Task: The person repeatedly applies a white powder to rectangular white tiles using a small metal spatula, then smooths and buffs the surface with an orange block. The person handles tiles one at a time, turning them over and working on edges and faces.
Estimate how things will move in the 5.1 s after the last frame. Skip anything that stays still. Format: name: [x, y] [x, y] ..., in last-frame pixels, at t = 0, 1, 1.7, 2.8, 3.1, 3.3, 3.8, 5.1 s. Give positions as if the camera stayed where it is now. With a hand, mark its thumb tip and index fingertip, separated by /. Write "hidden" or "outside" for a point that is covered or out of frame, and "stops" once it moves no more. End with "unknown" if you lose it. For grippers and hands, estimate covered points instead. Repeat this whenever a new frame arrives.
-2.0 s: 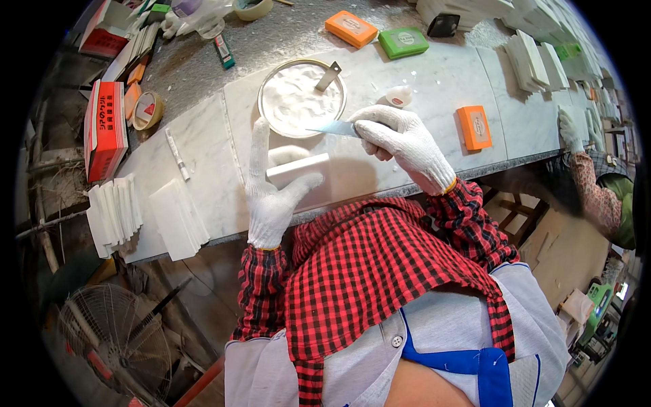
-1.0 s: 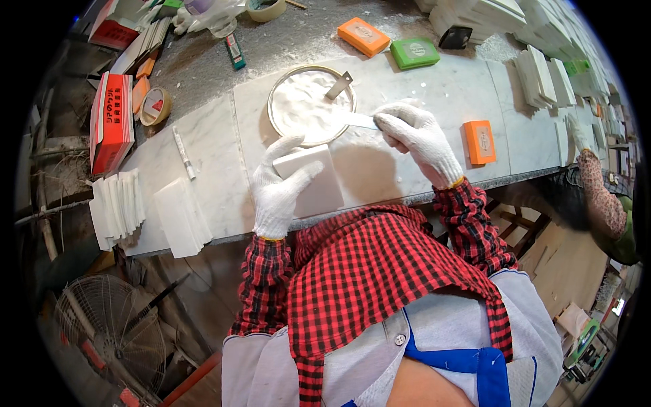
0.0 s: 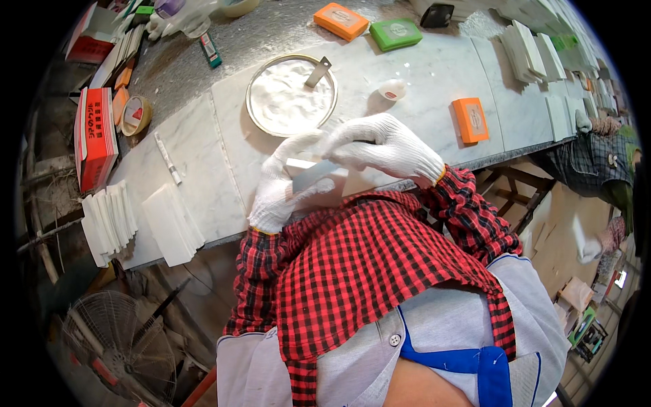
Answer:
white rectangular tile: [319, 179] [314, 179] [300, 176] [297, 173] stops
flat metal blade: [313, 176] [340, 180] [323, 113] [326, 113] [320, 111] [318, 111] [314, 117] [312, 123]
left hand: [332, 184]/[317, 135] [324, 180]/[308, 137] [288, 145]/[281, 134] [296, 145]/[284, 132] [290, 142]/[277, 135] stops
right hand: [336, 157]/[324, 155] [362, 163]/[350, 160] [350, 112]/[336, 105] [349, 107]/[333, 103] [343, 103]/[328, 101] [339, 105]/[326, 101] [335, 109]/[324, 102] [332, 108]/[323, 104]

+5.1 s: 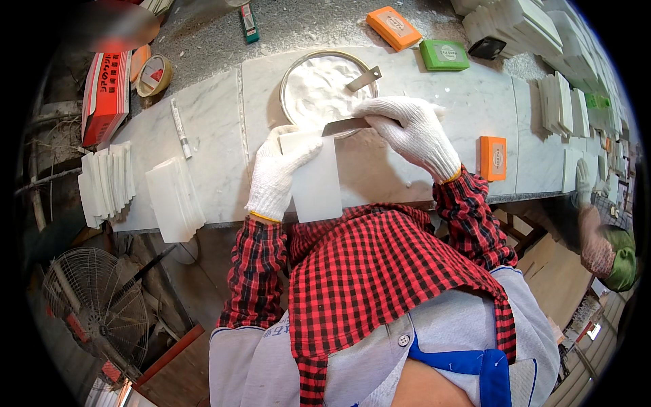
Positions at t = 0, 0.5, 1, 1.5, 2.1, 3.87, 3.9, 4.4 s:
white rectangular tile: [314, 176] [319, 182] [330, 197] [338, 199] [343, 197] [343, 195] [342, 194] [323, 190]
flat metal blade: [345, 126] [357, 118] stops
small white plastic bottle: [437, 111] [437, 111] [437, 111] [427, 132] [409, 179] [406, 171] [409, 168] [439, 108]
left hand: [316, 142]/[304, 131] [321, 151]/[313, 138] [335, 169]/[326, 153] [347, 174]/[339, 157] [357, 171]/[347, 151] [356, 168]/[344, 148] [354, 168]/[343, 148] [328, 167]/[321, 147]
right hand: [370, 117]/[361, 110] [381, 118]/[371, 110] [433, 133]/[442, 120] [420, 141]/[417, 126] [414, 174]/[401, 174] [412, 166]/[398, 166] [415, 165]/[401, 164] [432, 114]/[437, 101]

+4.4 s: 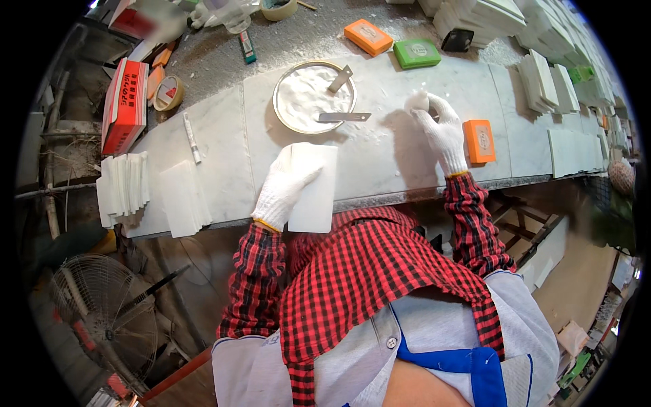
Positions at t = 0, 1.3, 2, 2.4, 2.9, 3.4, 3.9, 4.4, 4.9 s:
white rectangular tile: [314, 189] [283, 141] [283, 111] [321, 137] [345, 191] [373, 180] [357, 187] [351, 181] [349, 177]
flat metal blade: [344, 117] [351, 100] [361, 112] [365, 120] [399, 145] [414, 147] [373, 169] [367, 172] [372, 175]
left hand: [317, 166]/[312, 149] [285, 115]/[285, 95] [290, 107]/[294, 68] [302, 137]/[307, 96] [346, 170]/[356, 137] [360, 184]/[365, 138] [349, 194]/[359, 155] [351, 191]/[362, 164] [353, 192]/[364, 168]
right hand: [415, 111]/[420, 100] [369, 100]/[362, 95] [370, 115]/[368, 106] [381, 130]/[378, 126] [416, 156]/[412, 153] [431, 158]/[429, 155] [392, 167]/[388, 158] [385, 173]/[376, 163] [389, 179]/[381, 171]

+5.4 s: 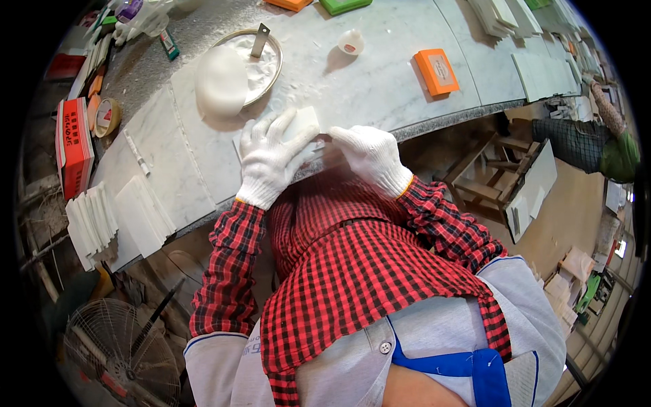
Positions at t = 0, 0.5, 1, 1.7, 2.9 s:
flat metal blade: [322, 136] [318, 141] [318, 129] [317, 107] [298, 66]
flat metal blade: [259, 42] [259, 42] [259, 42] [259, 42] [273, 87]
left hand: [307, 155]/[313, 129] [310, 156]/[313, 128] [313, 139]/[274, 97] [337, 142]/[337, 120] [289, 104]/[295, 101]
right hand: [341, 140]/[333, 132] [336, 152]/[332, 138] [347, 143]/[341, 127] [349, 136]/[344, 95] [316, 97]/[315, 80]

